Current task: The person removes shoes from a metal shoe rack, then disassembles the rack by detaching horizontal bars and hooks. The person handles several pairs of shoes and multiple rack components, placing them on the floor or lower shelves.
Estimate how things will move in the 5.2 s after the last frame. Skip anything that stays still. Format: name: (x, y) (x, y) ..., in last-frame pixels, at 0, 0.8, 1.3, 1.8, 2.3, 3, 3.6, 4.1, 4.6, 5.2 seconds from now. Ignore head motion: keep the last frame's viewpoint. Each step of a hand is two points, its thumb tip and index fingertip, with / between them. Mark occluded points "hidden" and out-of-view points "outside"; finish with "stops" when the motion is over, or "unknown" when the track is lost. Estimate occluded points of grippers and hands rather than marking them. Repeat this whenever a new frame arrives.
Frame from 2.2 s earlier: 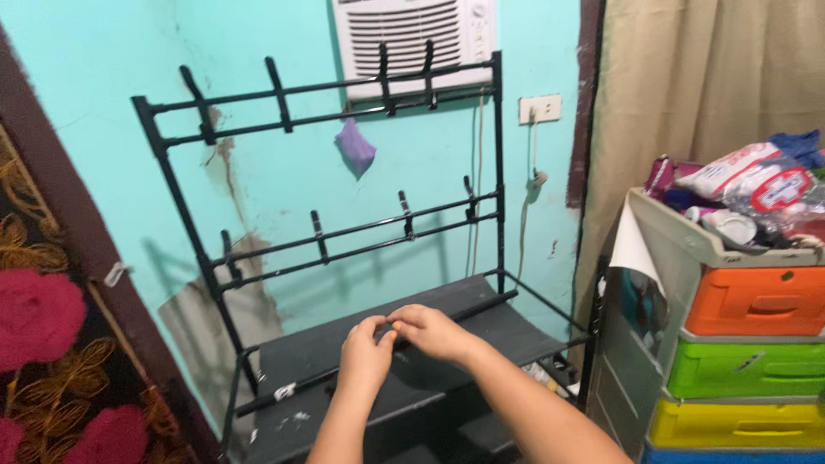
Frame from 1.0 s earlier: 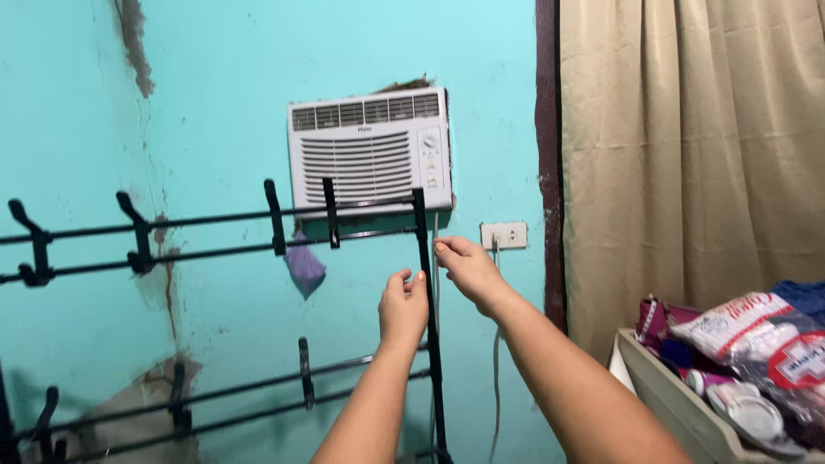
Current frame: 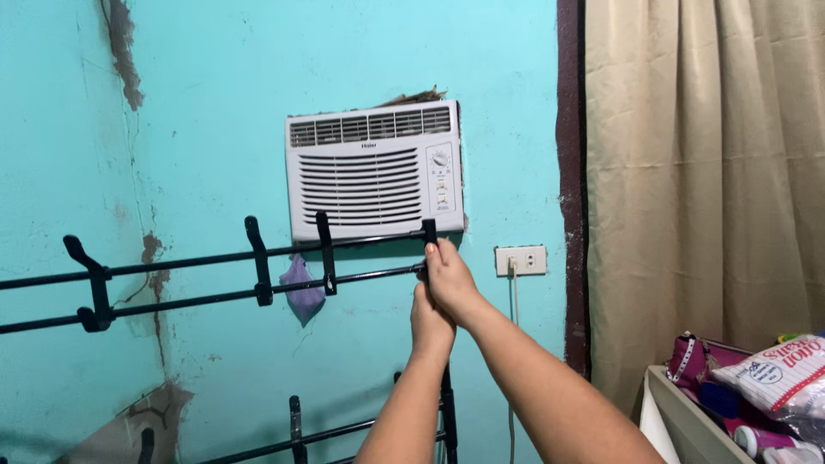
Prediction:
black double-rod rail with four hooks: (206, 277) (213, 273) (199, 293) (199, 282) (199, 282) (199, 282) (199, 282) (210, 271) (190, 254) (197, 271)
black plastic end connector: (431, 240) (428, 222) (446, 256) (438, 253) (438, 253) (438, 253) (438, 253) (437, 239) (428, 227) (457, 227)
left hand: (447, 284)/(438, 283) (445, 286)/(449, 311) (381, 321)/(381, 323) (316, 354)/(317, 354) (229, 400)/(237, 395) outside outside outside/(16, 346) outside outside
right hand: (428, 244)/(422, 247) (429, 223)/(420, 228) (445, 262)/(441, 251) (424, 299)/(437, 266) (286, 397)/(301, 343) outside/(48, 357) (16, 309)/(49, 315) (72, 295)/(79, 301) (48, 276)/(51, 284) (61, 300)/(45, 314)

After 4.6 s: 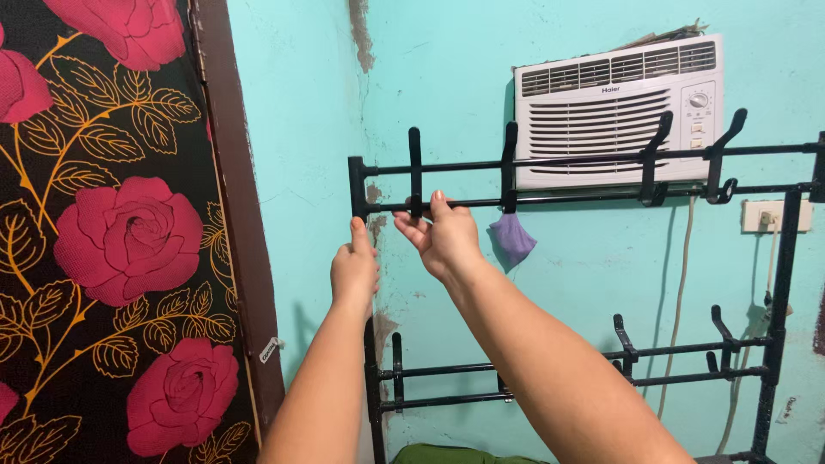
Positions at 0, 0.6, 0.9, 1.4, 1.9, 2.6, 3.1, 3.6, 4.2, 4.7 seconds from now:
black double-rod rail with four hooks: (586, 179) (640, 190) (693, 216) (803, 367) outside outside outside outside outside outside
black plastic end connector: (357, 187) (395, 211) (427, 260) (478, 411) outside outside outside outside outside outside
black plastic end connector: (819, 168) outside outside outside outside outside outside outside outside outside
left hand: (356, 220)/(376, 256) (371, 228)/(366, 243) (404, 229)/(409, 276) (497, 392)/(501, 409) outside outside outside outside outside outside
right hand: (440, 193)/(431, 201) (490, 209)/(472, 219) (528, 249)/(516, 257) (603, 404)/(586, 410) outside outside outside outside outside outside

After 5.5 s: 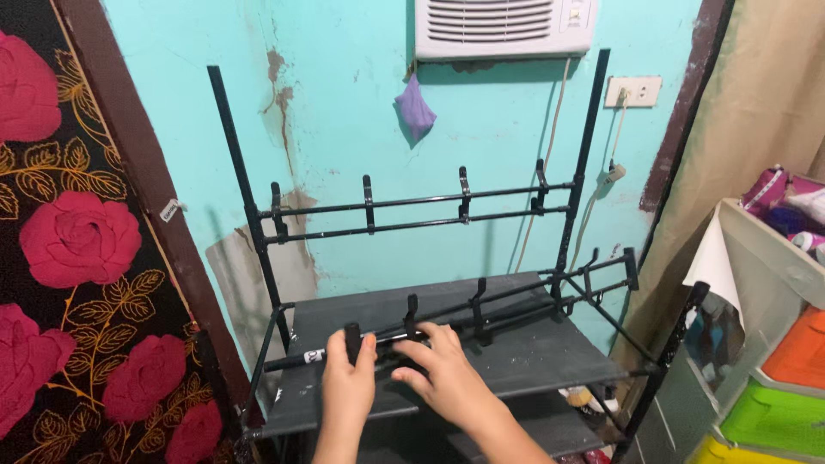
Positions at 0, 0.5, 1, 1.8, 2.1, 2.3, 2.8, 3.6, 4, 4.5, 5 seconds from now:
black plastic end connector: (632, 268) (629, 264) (637, 269) (616, 255) (615, 257) (611, 256) (608, 252) (595, 250) (594, 247) (607, 252) (597, 245)
left hand: (371, 337)/(357, 334) (374, 346)/(366, 336) (374, 334)/(368, 337) (384, 332)/(367, 341) (379, 344)/(374, 329) (374, 342)/(368, 326) (374, 339)/(371, 328) (387, 356)/(368, 340) (386, 359)/(370, 340) (386, 365)/(371, 346) (373, 347)/(367, 346)
right hand: (397, 377)/(400, 349) (400, 345)/(397, 313) (382, 350)/(383, 343) (386, 353)/(387, 342) (392, 343)/(397, 323) (396, 348)/(391, 326) (396, 372)/(389, 342) (397, 365)/(393, 349) (402, 365)/(395, 350) (404, 371)/(403, 361) (429, 364)/(419, 341)

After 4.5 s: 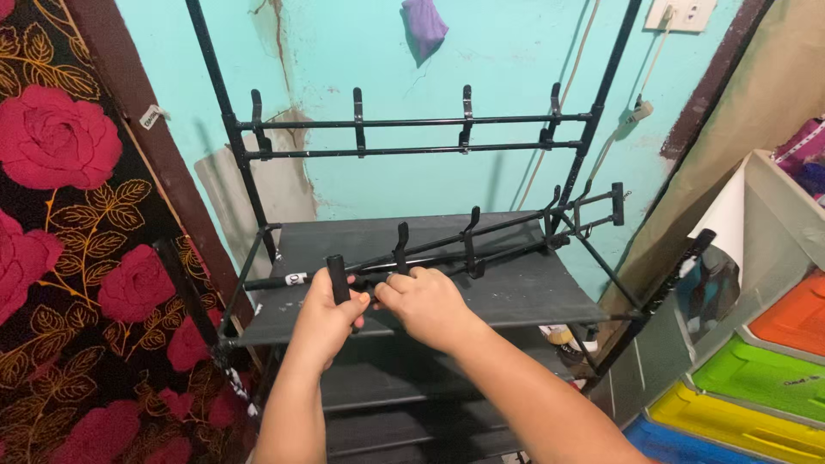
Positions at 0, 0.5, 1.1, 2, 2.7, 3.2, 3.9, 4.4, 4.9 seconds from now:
black double-rod rail with four hooks: (483, 244) (480, 238) (478, 244) (494, 252) (487, 251) (497, 258) (522, 264) (559, 251) (541, 252)
black plastic end connector: (339, 280) (333, 272) (337, 271) (350, 283) (342, 287) (365, 302) (403, 349) (446, 352) (403, 305)
black plastic end connector: (617, 204) (608, 195) (618, 207) (640, 212) (626, 212) (624, 208) (614, 206) (666, 182) (655, 209)
left hand: (367, 297)/(354, 278) (355, 279)/(350, 277) (361, 268)/(350, 272) (367, 285)/(343, 270) (363, 291)/(351, 284) (389, 304)/(379, 293) (417, 355)/(419, 344) (461, 353)/(463, 348) (420, 313)/(416, 301)
right hand: (384, 305)/(383, 295) (407, 302)/(399, 278) (390, 308)/(413, 268) (386, 301)/(386, 289) (386, 303)/(387, 288) (414, 323)/(407, 310) (467, 288)/(451, 291) (517, 252)/(500, 255) (475, 282)/(492, 270)

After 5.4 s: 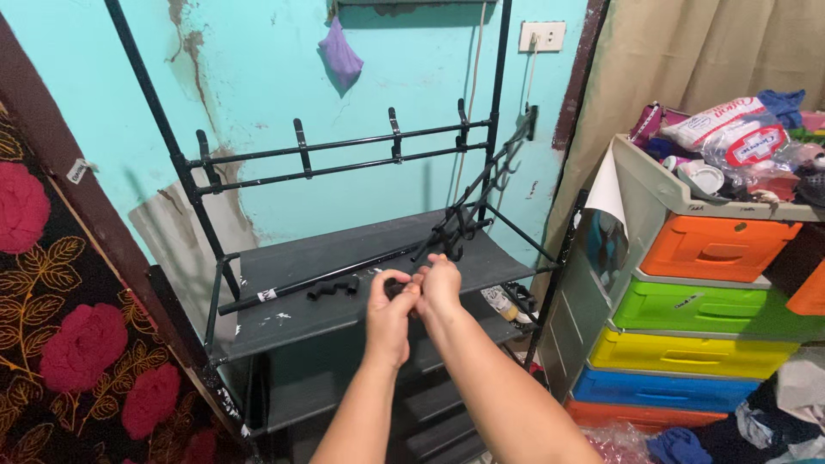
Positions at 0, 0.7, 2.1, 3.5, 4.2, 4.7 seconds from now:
black double-rod rail with four hooks: (474, 206) (494, 205) (458, 177) (468, 190) (404, 287) (396, 330)
black plastic end connector: (393, 289) (379, 284) (372, 296) stops
black plastic end connector: (531, 122) (563, 117) hidden hidden (348, 125) (348, 161)
left hand: (414, 288)/(406, 277) (388, 292)/(382, 271) (402, 324)/(403, 336) (415, 297)/(404, 312) (350, 223)/(352, 212) (348, 235)/(361, 227)
right hand: (442, 254)/(432, 254) (455, 261)/(447, 261) (486, 276)/(476, 245) (484, 263)/(472, 258) (441, 351)/(429, 348) (425, 376)/(413, 378)

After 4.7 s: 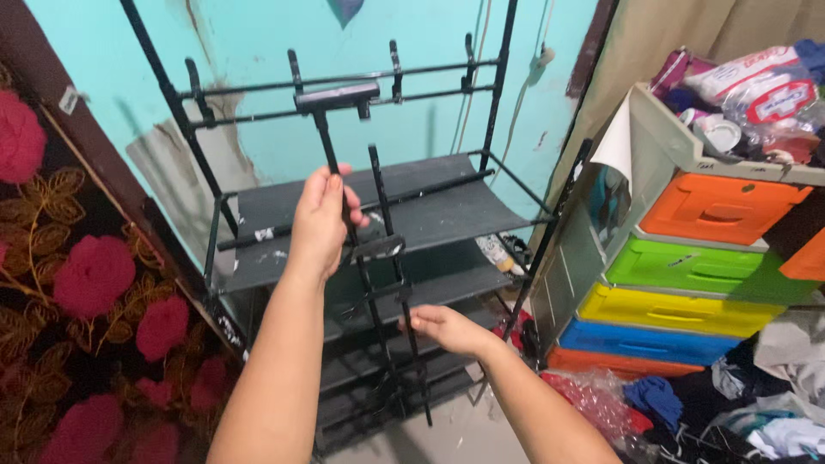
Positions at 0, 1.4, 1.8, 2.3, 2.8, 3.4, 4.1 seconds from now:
black double-rod rail with four hooks: (384, 277) (381, 286) (371, 309) (369, 315) (395, 326) (466, 281) (448, 246)
black plastic end connector: (336, 97) (368, 139) (380, 118) (405, 225) (434, 240) stops
left hand: (335, 177)/(349, 170) (345, 170)/(360, 175) (342, 188)/(354, 213) (292, 185)/(313, 204) (283, 185)/(304, 198) (249, 227)/(278, 230) (227, 244)/(258, 232)
right hand: (412, 321)/(401, 323) (350, 156)/(354, 108) (355, 133)/(363, 116) (397, 219)/(401, 205) (378, 272)/(368, 270) (377, 242)/(391, 210) (448, 240)/(441, 228)

